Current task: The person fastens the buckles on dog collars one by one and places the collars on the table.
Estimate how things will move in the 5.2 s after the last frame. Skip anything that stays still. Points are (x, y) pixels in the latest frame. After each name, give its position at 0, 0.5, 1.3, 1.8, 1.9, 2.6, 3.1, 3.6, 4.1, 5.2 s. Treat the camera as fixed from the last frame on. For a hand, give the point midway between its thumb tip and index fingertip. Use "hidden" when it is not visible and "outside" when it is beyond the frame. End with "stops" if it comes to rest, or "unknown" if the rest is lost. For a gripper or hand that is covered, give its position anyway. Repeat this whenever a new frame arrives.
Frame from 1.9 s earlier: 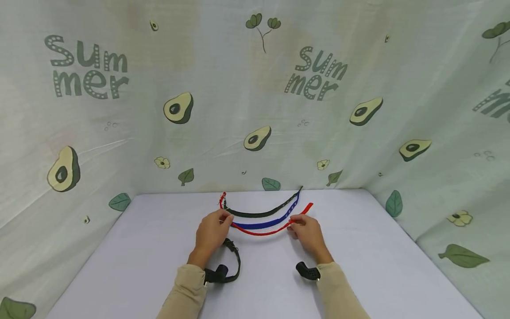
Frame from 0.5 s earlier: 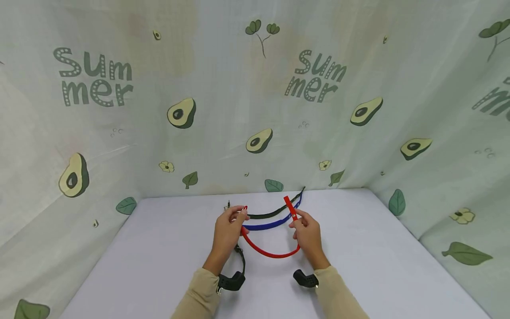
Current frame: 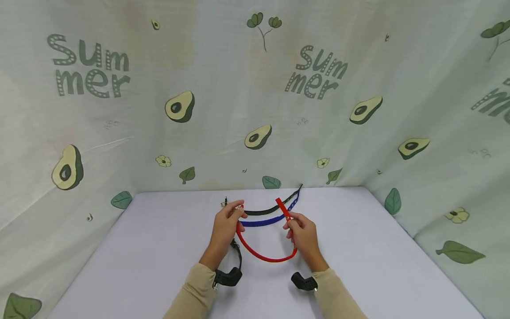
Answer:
left hand: (243, 206) (245, 206) (255, 209) (257, 212) (260, 214) (264, 215) (265, 212) (262, 210) (270, 217) (274, 222)
right hand: (289, 218) (281, 219) (272, 222) (271, 220) (270, 221) (268, 220) (271, 223) (272, 226) (280, 215) (285, 208)

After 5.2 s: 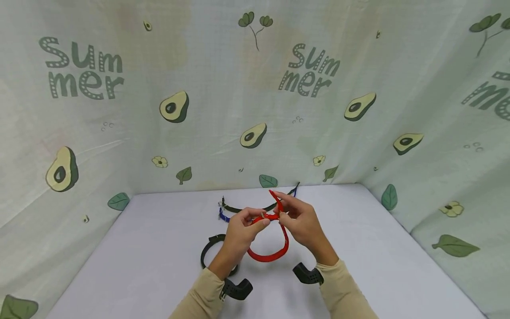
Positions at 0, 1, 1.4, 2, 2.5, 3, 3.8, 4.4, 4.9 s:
left hand: (269, 219) (268, 219) (267, 216) (268, 216) (266, 215) (261, 210) (257, 207) (268, 217) (271, 217)
right hand: (279, 206) (278, 217) (278, 217) (275, 216) (265, 217) (269, 218) (274, 216) (276, 214) (274, 212)

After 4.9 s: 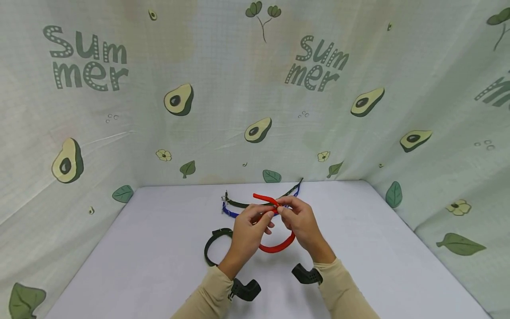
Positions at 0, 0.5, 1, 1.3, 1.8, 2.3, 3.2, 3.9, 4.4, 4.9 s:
right hand: (279, 208) (278, 206) (278, 205) (278, 206) (279, 208) (280, 212) (280, 210) (288, 216) (289, 221) (276, 212)

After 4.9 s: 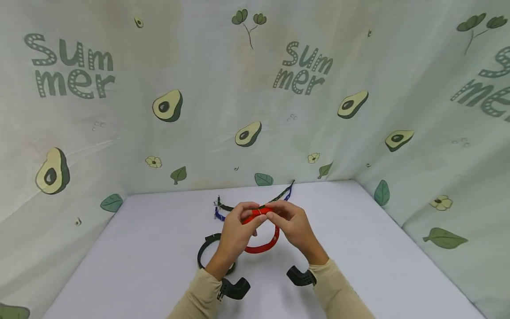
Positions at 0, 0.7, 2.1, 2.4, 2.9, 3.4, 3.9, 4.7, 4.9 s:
red dog collar: (261, 249) (264, 266) (260, 270) (259, 274) stops
left hand: (264, 213) (263, 223) (247, 243) (246, 245) (244, 253) (244, 251) (244, 247) (241, 236) (240, 232)
right hand: (267, 214) (269, 222) (268, 240) (268, 244) (267, 247) (267, 249) (268, 246) (274, 238) (277, 234)

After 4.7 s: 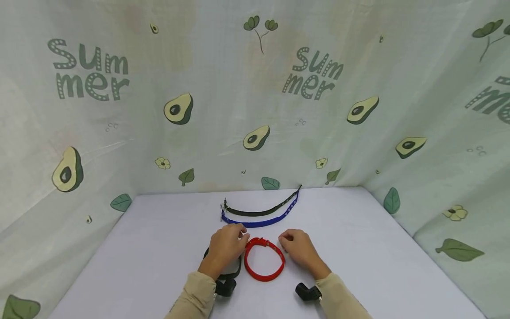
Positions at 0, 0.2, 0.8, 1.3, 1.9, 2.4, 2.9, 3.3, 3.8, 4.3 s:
left hand: (248, 239) (247, 235) (244, 228) (240, 227) (234, 223) (233, 224) (231, 225) stops
right hand: (281, 243) (284, 239) (289, 231) (290, 225) (292, 217) (291, 212) (288, 210) (287, 210) (290, 216) (293, 219)

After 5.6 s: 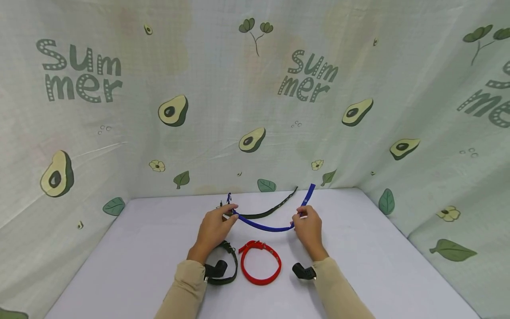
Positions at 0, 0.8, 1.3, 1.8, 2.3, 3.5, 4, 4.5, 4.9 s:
blue dog collar: (271, 229) (277, 237) (276, 243) (275, 244) (272, 248) (267, 246) (266, 251) stops
left hand: (238, 214) (241, 204) (240, 207) (239, 206) (240, 203) (250, 204) (256, 210) (262, 214) (262, 212)
right hand: (300, 215) (309, 205) (298, 206) (303, 200) (294, 205) (275, 217) (272, 217) (267, 218) (266, 218)

